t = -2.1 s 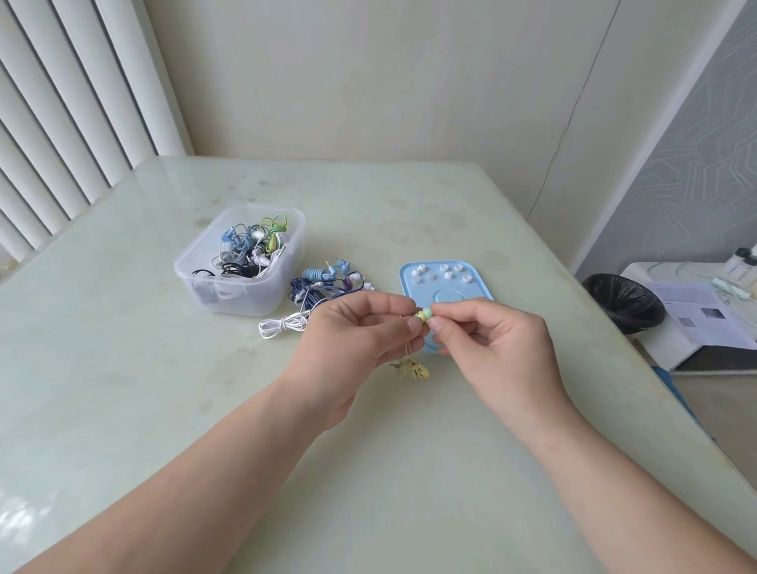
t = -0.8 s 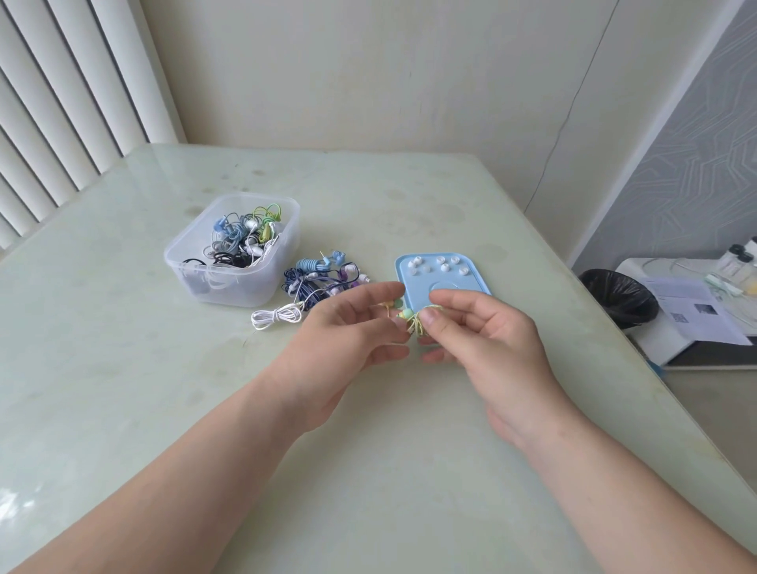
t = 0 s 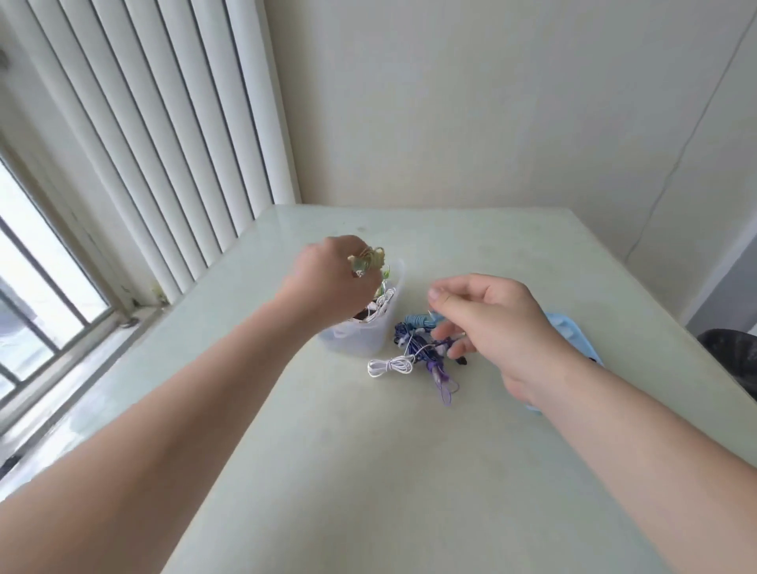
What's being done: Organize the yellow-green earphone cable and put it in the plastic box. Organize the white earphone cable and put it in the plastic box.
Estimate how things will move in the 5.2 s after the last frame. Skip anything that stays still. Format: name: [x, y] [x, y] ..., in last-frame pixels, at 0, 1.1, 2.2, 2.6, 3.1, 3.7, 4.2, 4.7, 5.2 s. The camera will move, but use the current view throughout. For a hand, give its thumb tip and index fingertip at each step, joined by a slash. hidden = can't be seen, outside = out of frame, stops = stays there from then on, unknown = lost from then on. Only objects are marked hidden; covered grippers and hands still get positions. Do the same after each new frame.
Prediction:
yellow-green earphones: [368, 260] hidden [344, 299] stops
white earphones: [390, 366] [425, 279] [517, 429] [515, 435] [504, 422] [497, 412] [501, 424] [503, 433] [502, 433]
left hand: [376, 265]/[370, 266] [430, 278]/[445, 277] [546, 371]/[544, 382] [541, 378]/[544, 382] [516, 359]/[523, 365] [502, 348]/[509, 351] [523, 361]/[522, 367] [529, 367]/[528, 373] [522, 362]/[521, 369]
right hand: [433, 293]/[429, 292] [492, 345]/[481, 350] [557, 389]/[553, 380] [552, 398]/[553, 389] [559, 368]/[562, 368] [538, 321]/[531, 327] [550, 374]/[549, 363] [556, 385]/[545, 369] [552, 385]/[542, 364]

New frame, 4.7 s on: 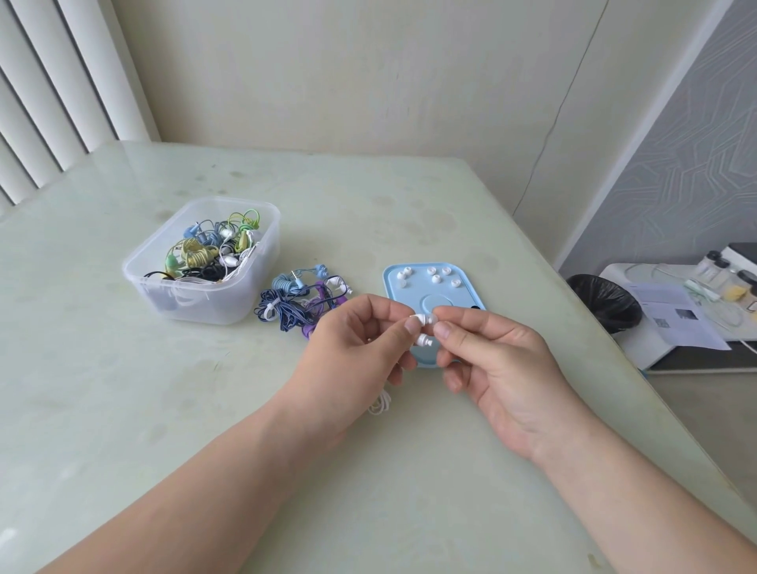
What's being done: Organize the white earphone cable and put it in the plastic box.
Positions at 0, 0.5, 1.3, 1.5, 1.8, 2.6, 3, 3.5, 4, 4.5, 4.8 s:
white earphones: [381, 399] [380, 398] [381, 397] [380, 397] [371, 382] [363, 367] [370, 377] [377, 394] stops
white ear tip: [429, 320] [422, 314] [427, 315] [419, 314] [395, 299] [376, 286] [385, 295] [408, 311] stops
white ear tip: [405, 283] [405, 283] [405, 283] [405, 283] [405, 283] [407, 295] [408, 302] [426, 323] stops
left hand: [411, 322]/[411, 328] [404, 317]/[404, 324] [410, 319]/[408, 325] [405, 318]/[406, 322] [390, 303]/[391, 306] [372, 290]/[365, 284] [391, 306]/[380, 291] [412, 332]/[403, 311] stops
right hand: [438, 338]/[428, 322] [435, 338]/[425, 316] [440, 330]/[432, 316] [438, 335]/[424, 318] [443, 318]/[435, 301] [410, 282]/[403, 288] [414, 306]/[417, 301] [430, 333]/[431, 323] [431, 336]/[432, 325] stops

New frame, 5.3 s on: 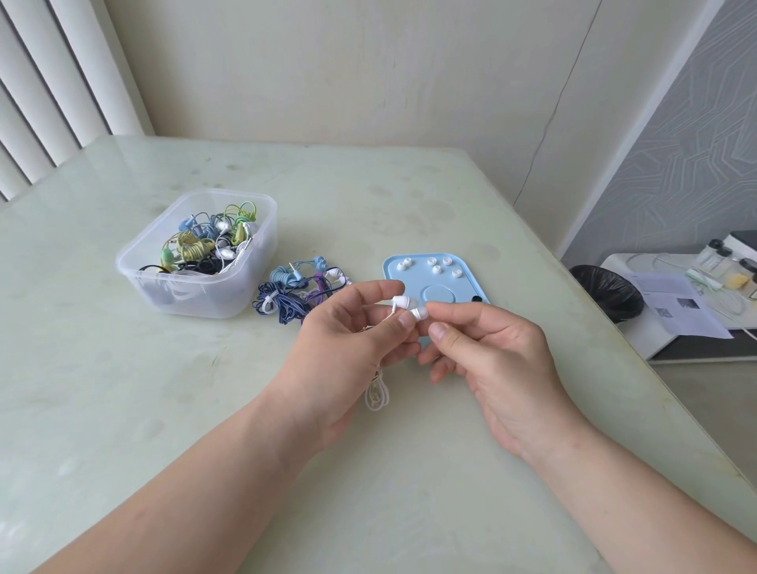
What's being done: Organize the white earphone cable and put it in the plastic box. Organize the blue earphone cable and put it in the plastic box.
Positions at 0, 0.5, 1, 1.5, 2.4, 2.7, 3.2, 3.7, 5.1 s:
white earphones: [377, 387] [377, 363] [410, 333] [310, 227] hidden hidden hidden hidden [205, 254]
light blue earphones: [292, 275] [292, 275] [292, 275] [292, 275] [292, 275] [306, 271] [324, 267] [341, 222] [380, 373]
white ear tip: [405, 302] [398, 280] hidden hidden hidden hidden hidden hidden hidden
white ear tip: [457, 272] [457, 272] [457, 272] [457, 272] [457, 272] [457, 272] [457, 272] hidden [441, 293]
left hand: [408, 320]/[405, 295] [396, 292]/[398, 272] [405, 288]/[400, 279] [329, 236]/[322, 211] [285, 248]/[309, 243] [287, 262]/[300, 265] [311, 253]/[303, 263] [358, 186]/[363, 181] [419, 304]/[418, 304]
right hand: [436, 334]/[427, 313] [393, 353]/[404, 303] [426, 308]/[428, 297] [354, 219]/[344, 231] [383, 240]/[372, 239] [419, 248]/[408, 254] [495, 240]/[482, 229] [481, 252]/[469, 241] [444, 302]/[442, 294]

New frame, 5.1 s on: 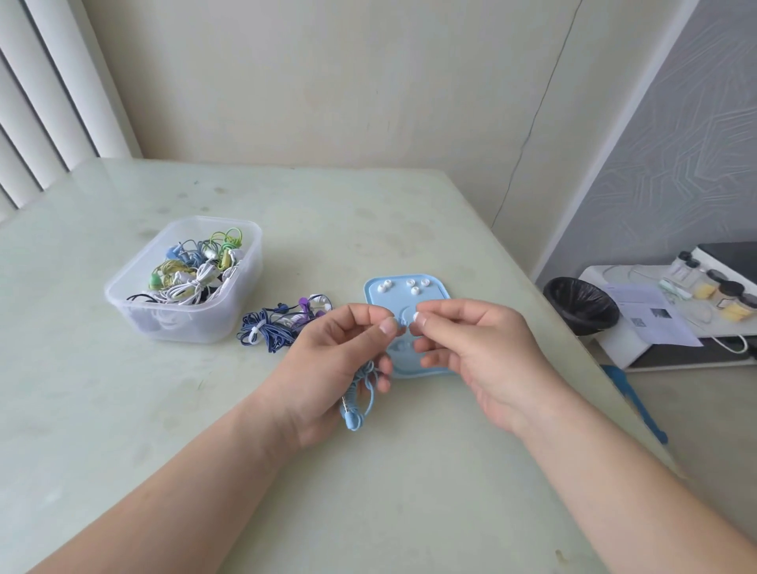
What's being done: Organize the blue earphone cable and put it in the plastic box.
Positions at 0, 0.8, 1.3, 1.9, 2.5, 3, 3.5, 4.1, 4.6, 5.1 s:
light blue earphones: [357, 396] [367, 408] [368, 406] [373, 408] [376, 384] [375, 395] [374, 386] [377, 378] [379, 374] [403, 375]
white ear tip: [416, 317] [419, 331] [415, 333] [406, 326] [384, 307] hidden hidden [365, 320] [366, 318] [378, 325]
white ear tip: [415, 290] [415, 290] [415, 290] [415, 290] [415, 290] [415, 290] [415, 290] [416, 290] [407, 278] [416, 325]
left hand: [395, 329]/[395, 328] [404, 346]/[405, 341] [405, 345]/[405, 345] [403, 343]/[416, 317] [387, 327]/[397, 306] [390, 324]/[392, 333] [389, 323]/[396, 324] [381, 326]/[383, 315] [383, 331]/[382, 312] [392, 337]/[394, 324]
right hand: [419, 325]/[418, 318] [419, 351]/[420, 334] [415, 353]/[418, 339] [423, 352]/[410, 334] [416, 350]/[403, 351] [411, 356]/[412, 344] [399, 325]/[395, 321] [424, 284]/[419, 285] [417, 280]/[414, 281] [419, 333]/[413, 322]

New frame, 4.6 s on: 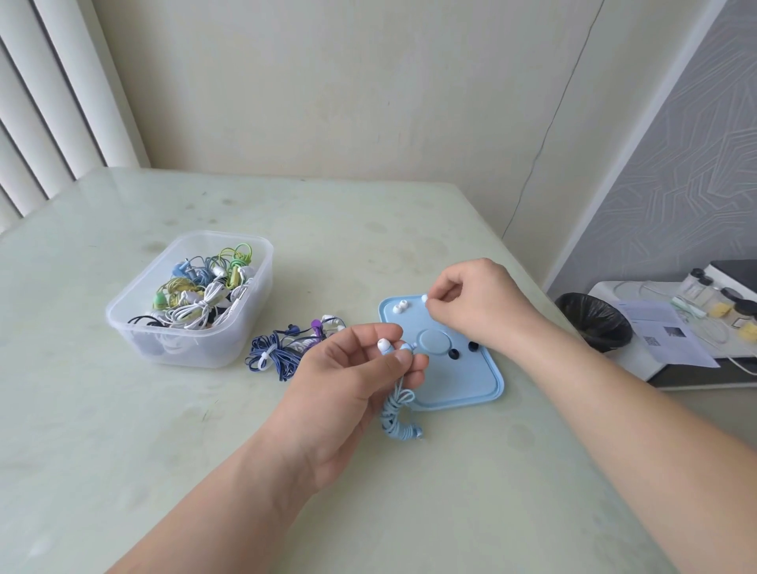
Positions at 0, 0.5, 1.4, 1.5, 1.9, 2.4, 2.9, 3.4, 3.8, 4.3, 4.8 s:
light blue earphones: [399, 408] [426, 411] [430, 421] [430, 420] [430, 422] [428, 420] [417, 385] [430, 366] [331, 286] [190, 262] [188, 275]
dark blue earphones: [276, 354] [276, 354] [276, 354] [276, 354] [276, 354] [276, 354] [276, 354] [276, 354] [276, 354] [276, 354] [333, 359]
white ear tip: [383, 344] [398, 354] [406, 361] [406, 361] [404, 362] [403, 360] [386, 342] hidden hidden hidden hidden
white ear tip: [425, 299] [439, 354] [436, 359] [435, 359] [433, 361] [429, 359] [401, 337] hidden hidden hidden hidden
left hand: [403, 361]/[402, 339] [414, 368]/[415, 352] [421, 375]/[424, 370] [419, 374]/[422, 368] [422, 375]/[422, 372] [419, 374]/[421, 354] [406, 347]/[408, 338] [408, 350]/[401, 351] [325, 284]/[319, 279] [180, 256]/[170, 256] [265, 364]/[304, 361]
right hand: [436, 302]/[432, 304] [443, 364]/[435, 351] [443, 378]/[434, 361] [443, 379]/[435, 361] [441, 384]/[434, 367] [444, 375]/[433, 361] [422, 397]/[429, 361] [429, 355]/[428, 350] [353, 265]/[335, 279] [339, 282]/[335, 284] [432, 327]/[427, 340]

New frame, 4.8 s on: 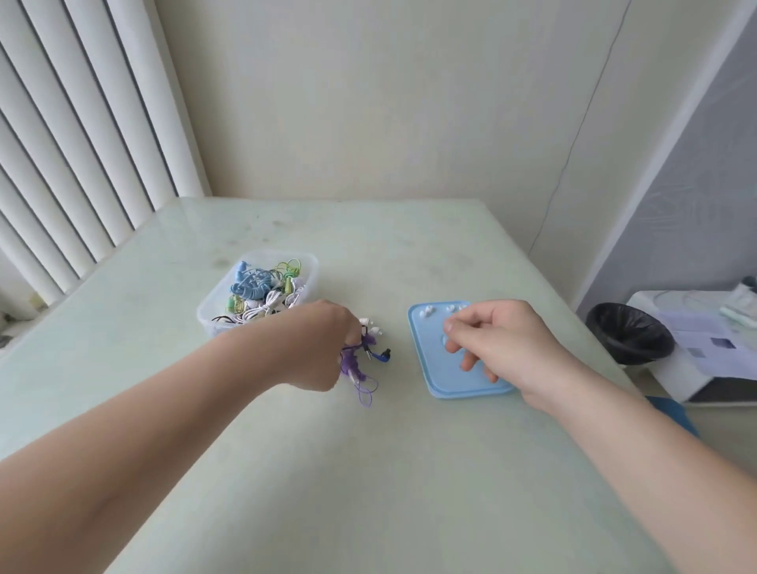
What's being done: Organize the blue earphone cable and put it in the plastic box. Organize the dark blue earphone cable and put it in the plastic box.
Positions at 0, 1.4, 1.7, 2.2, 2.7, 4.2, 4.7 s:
dark blue earphones: [369, 349] [432, 437] [401, 438] [408, 435] [442, 412] [438, 427] [441, 427]
left hand: [315, 354]/[345, 354] [413, 351]/[428, 355] [425, 387]/[432, 356] [403, 378]/[412, 359] [437, 414]/[454, 381] [442, 358]/[448, 349] [430, 355]/[438, 352]
right hand: [452, 326]/[448, 337] [445, 361]/[435, 360] [456, 370]/[456, 358] [418, 454]/[429, 430] [451, 401]/[444, 398] [466, 379]/[463, 373] [477, 347]/[477, 346]

